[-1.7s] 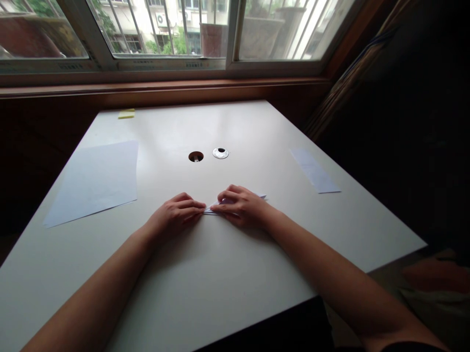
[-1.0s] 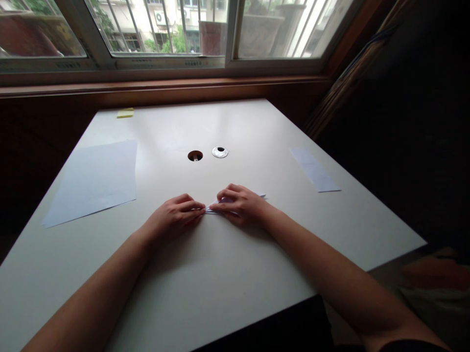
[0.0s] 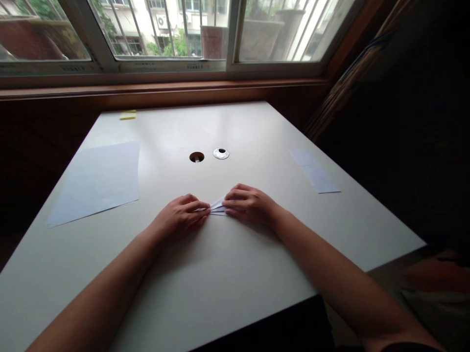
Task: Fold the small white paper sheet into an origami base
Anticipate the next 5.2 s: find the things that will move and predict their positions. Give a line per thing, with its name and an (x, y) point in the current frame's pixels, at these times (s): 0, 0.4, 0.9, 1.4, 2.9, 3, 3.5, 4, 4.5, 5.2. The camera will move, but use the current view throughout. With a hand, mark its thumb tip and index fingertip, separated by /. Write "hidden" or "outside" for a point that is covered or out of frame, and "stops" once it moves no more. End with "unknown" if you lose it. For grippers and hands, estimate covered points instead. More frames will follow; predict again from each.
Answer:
folded white origami paper: (220, 208) (221, 208) (222, 208) (229, 207) (225, 215) stops
right hand: (229, 213)/(223, 208) (229, 212)/(222, 208) (229, 212)/(223, 210) (235, 200)/(233, 201) (233, 218)/(223, 212) (232, 216)/(221, 213) (236, 209)/(221, 209) (235, 220)/(226, 208) (234, 218)/(226, 210) (235, 218)/(229, 213)

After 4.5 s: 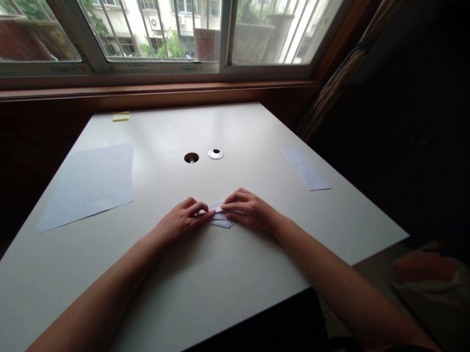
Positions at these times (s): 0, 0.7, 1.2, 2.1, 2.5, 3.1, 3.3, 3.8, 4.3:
left hand: (203, 221)/(219, 213) (201, 219)/(217, 210) (203, 219)/(218, 213) (205, 224)/(219, 216) (206, 227)/(218, 218) (207, 225)/(217, 215) (209, 227)/(223, 214) (212, 230)/(224, 216) (210, 227)/(224, 216)
right hand: (229, 217)/(220, 209) (229, 217)/(224, 212) (228, 227)/(220, 211) (231, 215)/(221, 213) (231, 214)/(222, 210) (228, 211)/(221, 200) (228, 209)/(224, 203) (227, 208)/(219, 205) (226, 219)/(220, 213)

